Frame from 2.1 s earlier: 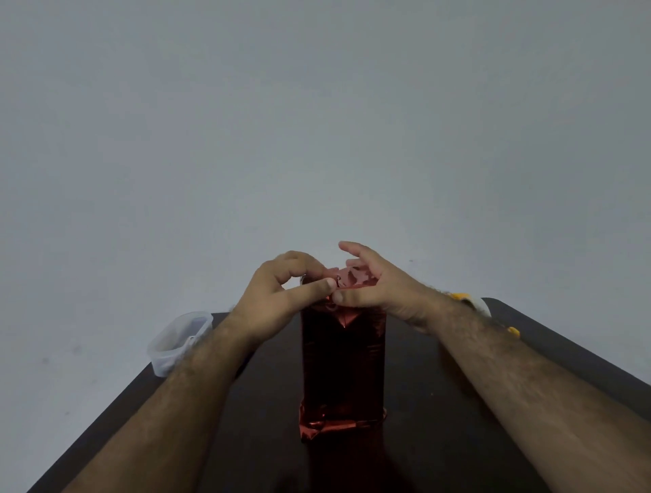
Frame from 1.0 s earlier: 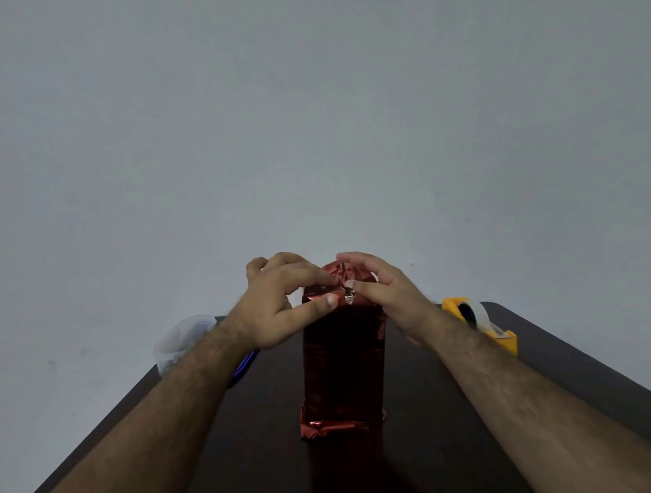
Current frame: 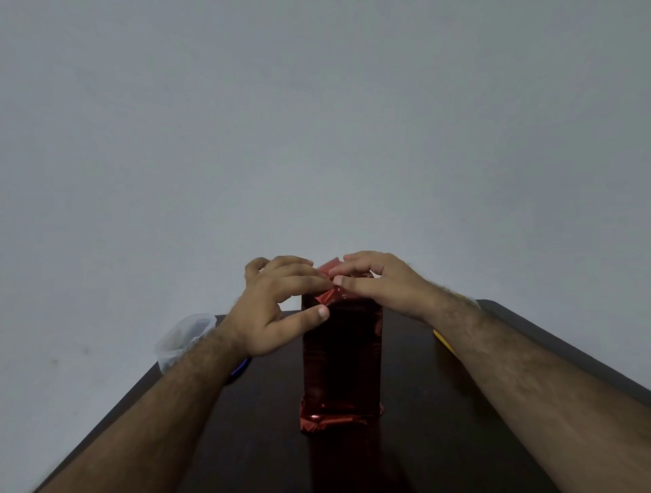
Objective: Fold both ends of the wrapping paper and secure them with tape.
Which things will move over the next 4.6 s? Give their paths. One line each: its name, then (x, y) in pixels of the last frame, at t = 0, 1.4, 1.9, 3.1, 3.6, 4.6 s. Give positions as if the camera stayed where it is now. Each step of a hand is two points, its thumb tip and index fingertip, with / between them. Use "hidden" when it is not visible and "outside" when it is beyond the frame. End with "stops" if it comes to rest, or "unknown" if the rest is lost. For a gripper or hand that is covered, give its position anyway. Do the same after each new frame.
box wrapped in red foil paper: (342, 348) (344, 353) (344, 353) (351, 353) stops
piece of clear tape: hidden hidden hidden hidden (498, 332) (434, 300)
left hand: (326, 304)/(332, 285) (355, 308)/(340, 265) (367, 306)/(340, 268) (370, 303)/(347, 266) stops
right hand: (335, 279)/(329, 271) (342, 333)/(348, 258) (340, 333)/(351, 258) (488, 322)/(491, 318) (500, 339)/(510, 338) (439, 298)/(436, 306)

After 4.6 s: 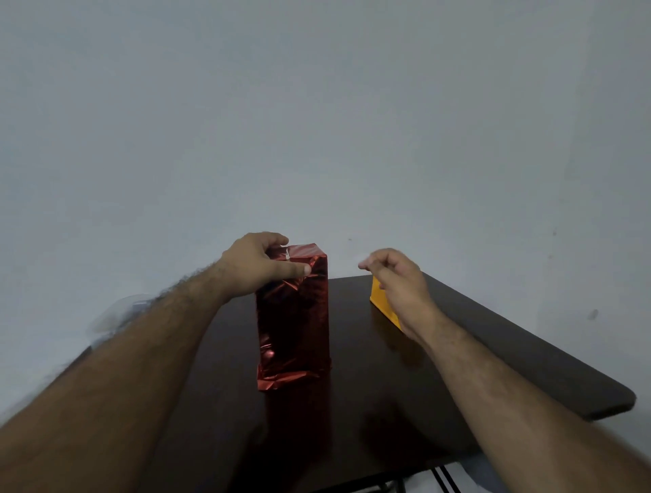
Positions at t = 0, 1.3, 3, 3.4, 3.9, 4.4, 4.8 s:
piece of clear tape: (363, 264) (277, 243) (286, 243) (290, 243) (295, 244) (293, 248) hidden
left hand: (309, 269)/(287, 239) (310, 266)/(253, 212) (307, 264)/(251, 212) (310, 265)/(256, 212) (312, 264)/(263, 211) (246, 229)/(244, 249) (288, 262)/(239, 238)
right hand: (368, 262)/(364, 269) (277, 242)/(282, 242) (292, 238)/(315, 234) (294, 244)/(311, 243) (295, 241)/(323, 253) (317, 235)/(308, 262) (309, 232)/(313, 263)

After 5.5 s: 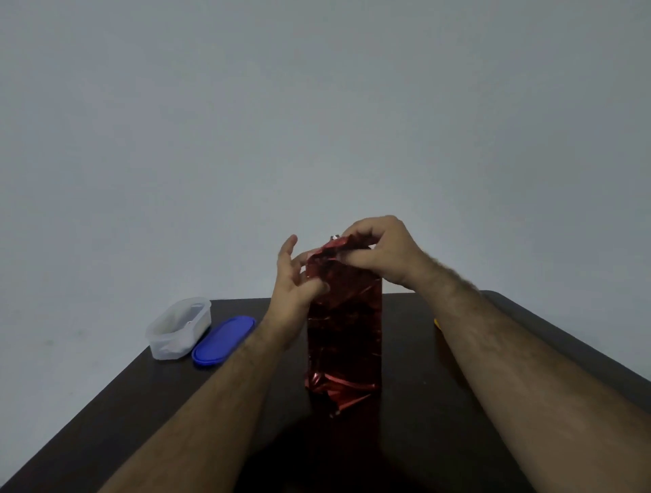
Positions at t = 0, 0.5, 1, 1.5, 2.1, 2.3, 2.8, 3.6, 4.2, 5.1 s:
box wrapped in red foil paper: (345, 325) (345, 314) (352, 308) (346, 305) (334, 318) stops
left hand: (326, 292)/(297, 241) (344, 350)/(301, 253) (369, 331)/(299, 258) (394, 314)/(302, 253) (318, 239)/(322, 235) (324, 248)/(325, 237) (329, 238)/(327, 237) (331, 244)/(326, 239) (335, 233)/(330, 239) (335, 225)/(330, 225)
right hand: (340, 257)/(340, 251) (336, 239)/(335, 246) (344, 267)/(338, 236) (348, 245)/(367, 231) (339, 249)/(344, 218) (343, 231)/(344, 222) (354, 244)/(361, 227) (348, 232)/(352, 225) (356, 217)/(353, 222) (354, 237)/(344, 238)

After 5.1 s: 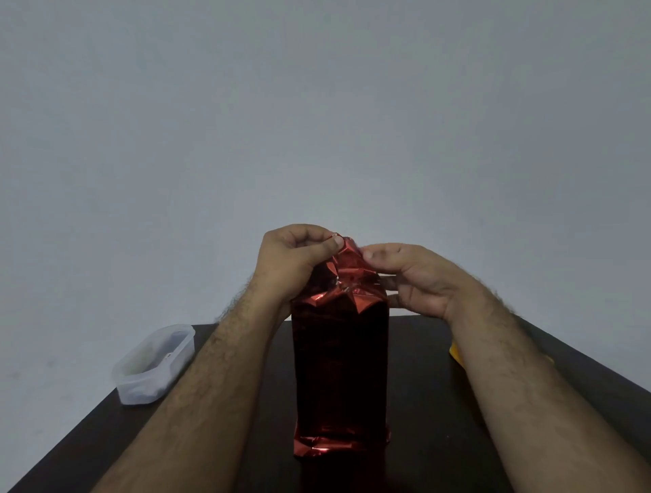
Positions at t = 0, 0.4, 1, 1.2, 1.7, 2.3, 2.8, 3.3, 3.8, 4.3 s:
box wrapped in red foil paper: (341, 358) (342, 358) (342, 358) (343, 357) (341, 358) (342, 357) (348, 361) (374, 359) (377, 354) (381, 351)
left hand: (340, 244)/(333, 244) (342, 244)/(336, 245) (335, 246)/(337, 244) (314, 262)/(320, 254) (330, 260)/(327, 255) (394, 291)/(350, 277) (351, 273)/(357, 261) (351, 299)/(348, 252) (361, 271)/(356, 271) (372, 261)/(368, 270)
right hand: (362, 258)/(349, 258) (356, 256)/(347, 263) (350, 255)/(353, 257) (372, 252)/(365, 256) (358, 272)/(357, 268) (365, 247)/(360, 258) (377, 278)/(363, 245) (358, 252)/(356, 250) (372, 314)/(362, 234) (412, 354)/(379, 288)

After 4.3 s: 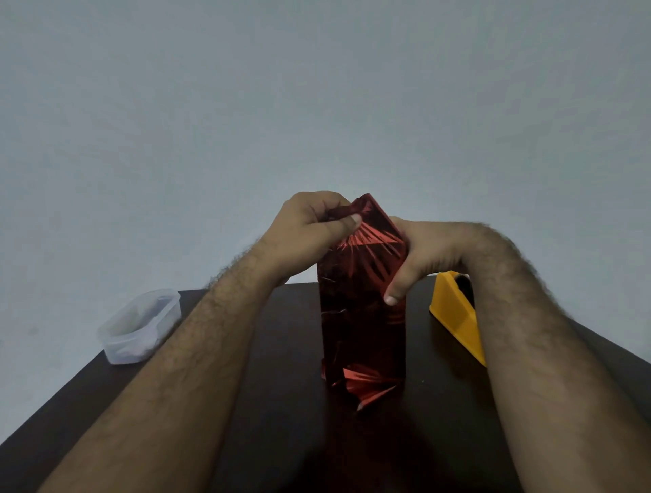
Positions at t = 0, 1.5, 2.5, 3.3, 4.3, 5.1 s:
box wrapped in red foil paper: (363, 305) (372, 312) (369, 314) (368, 320) (366, 315) (369, 320)
left hand: (355, 218)/(351, 228) (377, 230)/(358, 222) (353, 224)/(355, 238) (348, 232)/(351, 230) (354, 221)/(359, 238) (365, 232)/(371, 212)
right hand: (393, 307)/(362, 246) (371, 201)/(376, 193) (368, 216)/(374, 219) (371, 228)/(374, 224) (368, 217)/(375, 215) (379, 245)/(376, 217)

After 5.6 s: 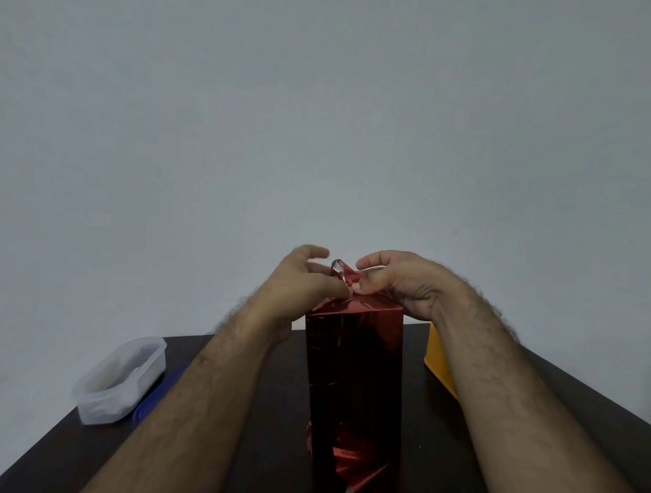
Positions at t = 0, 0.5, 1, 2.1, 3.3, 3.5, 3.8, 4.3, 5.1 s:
yellow tape dispenser: (439, 361) (439, 361) (439, 361) (496, 390) (521, 396) (517, 394) (520, 393) (512, 391) (505, 427)
piece of clear tape: hidden hidden hidden hidden hidden hidden (507, 376) (508, 384) (448, 320)
left hand: (353, 297)/(334, 259) (343, 281)/(349, 287) (348, 283)/(355, 296) (342, 284)/(345, 299) (348, 283)/(351, 301) (347, 282)/(353, 300) (344, 282)/(348, 297) (347, 281)/(351, 288) (347, 284)/(353, 296)
right hand: (356, 297)/(353, 272) (345, 287)/(350, 274) (461, 301)/(464, 307) (492, 350)/(489, 349) (496, 360)/(524, 369) (494, 367)/(522, 374) (500, 376)/(517, 378) (500, 389)/(523, 389) (442, 322)/(449, 325)

